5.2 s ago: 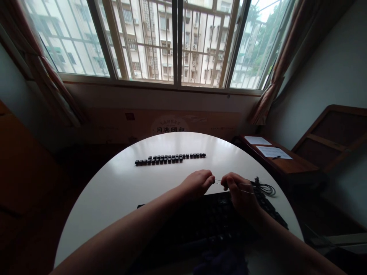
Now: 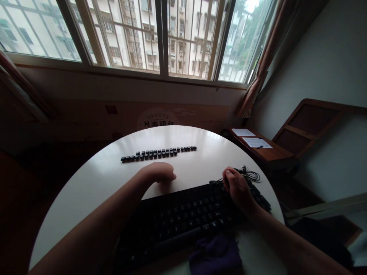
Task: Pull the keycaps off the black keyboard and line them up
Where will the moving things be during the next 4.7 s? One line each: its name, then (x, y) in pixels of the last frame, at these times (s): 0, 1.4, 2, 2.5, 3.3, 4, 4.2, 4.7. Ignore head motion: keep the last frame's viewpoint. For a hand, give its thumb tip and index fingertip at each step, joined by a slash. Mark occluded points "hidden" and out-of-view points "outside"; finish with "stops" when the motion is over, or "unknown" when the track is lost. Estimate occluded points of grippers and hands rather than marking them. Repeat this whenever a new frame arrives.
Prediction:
wide black keycap: hidden (201, 175) (184, 158) (182, 153) stops
left hand: (176, 178)/(167, 183) (199, 177)/(196, 185) (163, 189)/(159, 190) (158, 189)/(157, 189) (163, 189)/(161, 189) (165, 187)/(162, 187) (163, 187)/(160, 188) (191, 187)/(185, 188)
right hand: (225, 172)/(225, 182) (200, 179)/(196, 175) (184, 159)/(183, 156) (181, 155)/(180, 153) (182, 155)/(180, 151) (182, 151)/(180, 151) (196, 139)/(191, 146) (228, 177)/(224, 178)

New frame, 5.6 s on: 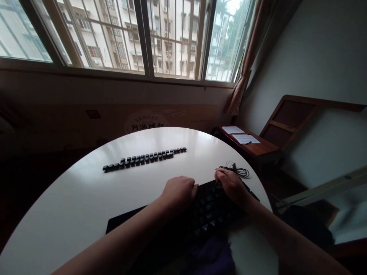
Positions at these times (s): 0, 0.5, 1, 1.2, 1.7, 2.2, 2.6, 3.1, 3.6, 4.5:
wire keycap puller: (221, 178) (222, 181) (227, 185) (223, 188) (225, 189) (228, 188) hidden hidden hidden hidden
small black keycap: hidden hidden (206, 178) (203, 176) (198, 173) (204, 179) (204, 181) (184, 161) (176, 154) (175, 155)
left hand: (198, 186)/(191, 194) (198, 185)/(191, 193) (205, 183)/(199, 187) (206, 182)/(201, 184) (199, 176)/(199, 182) (207, 184)/(205, 188) (203, 177)/(203, 184) (194, 188)/(189, 192) stops
right hand: (217, 173)/(218, 183) (217, 176)/(219, 186) (220, 182)/(218, 188) (217, 191)/(214, 195) (220, 185)/(218, 194) (212, 187)/(204, 181) (208, 181)/(203, 176) (185, 163)/(182, 162) (178, 158)/(176, 155) (176, 151)/(176, 151)

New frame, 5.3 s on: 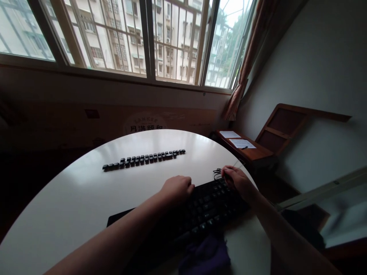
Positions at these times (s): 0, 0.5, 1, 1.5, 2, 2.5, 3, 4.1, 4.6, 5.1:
wire keycap puller: (229, 173) (224, 172) (226, 175) (225, 175) (222, 180) (225, 178) (221, 177) hidden hidden hidden
small black keycap: hidden hidden hidden hidden hidden hidden (202, 179) (194, 166) (191, 162) (180, 157)
left hand: (194, 186)/(189, 192) (194, 187)/(189, 191) (194, 187)/(188, 192) (194, 186)/(188, 193) (194, 187)/(188, 193) (194, 187)/(188, 193) (202, 180)/(199, 185) (194, 174)/(192, 184) (195, 186)/(188, 190) (195, 189)/(189, 192)
right hand: (223, 168)/(222, 176) (218, 167)/(219, 179) (221, 171)/(221, 183) (220, 170)/(219, 182) (216, 176)/(220, 188) (223, 170)/(223, 181) (214, 170)/(212, 182) (196, 170)/(193, 166) (192, 165)/(190, 163) (182, 159)/(179, 155)

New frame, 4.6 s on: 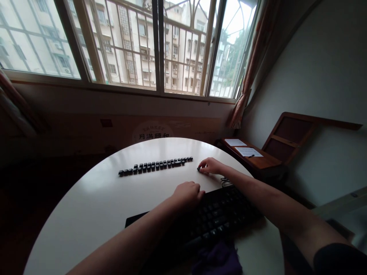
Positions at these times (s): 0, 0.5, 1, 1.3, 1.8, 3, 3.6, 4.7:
wire keycap puller: hidden hidden hidden hidden hidden (237, 182) (239, 182) (229, 184)
small black keycap: (199, 169) (189, 163) (187, 162) stops
left hand: (204, 192)/(198, 196) (205, 194)/(199, 198) (205, 195)/(199, 198) (206, 195)/(199, 198) (205, 195)/(199, 199) (206, 194)/(199, 197) (205, 193)/(199, 197) (208, 180)/(207, 186)
right hand: (201, 171)/(198, 169) (190, 165)/(188, 161) (188, 164)/(187, 162) (187, 164)/(186, 162) (200, 148)/(197, 153) (233, 177)/(233, 187) (235, 178)/(235, 188) (226, 181)/(217, 184)

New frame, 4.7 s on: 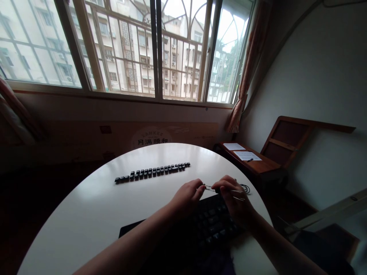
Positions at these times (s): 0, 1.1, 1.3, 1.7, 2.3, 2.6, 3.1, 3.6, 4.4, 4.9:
wire keycap puller: (224, 191) hidden hidden hidden hidden hidden hidden (241, 182) (239, 183) (236, 188)
small black keycap: (204, 186) (201, 178) (198, 177) (188, 168) stops
left hand: (204, 187)/(204, 193) (199, 185)/(198, 193) (200, 197)/(195, 203) stops
right hand: (221, 188)/(212, 191) (202, 182)/(198, 179) (198, 177)/(195, 176) (190, 171)/(187, 168) (189, 169)/(187, 167) (189, 169)/(187, 167) (189, 165)/(189, 165) (237, 170)/(228, 180) (234, 177)/(234, 189) (230, 184)/(231, 194)

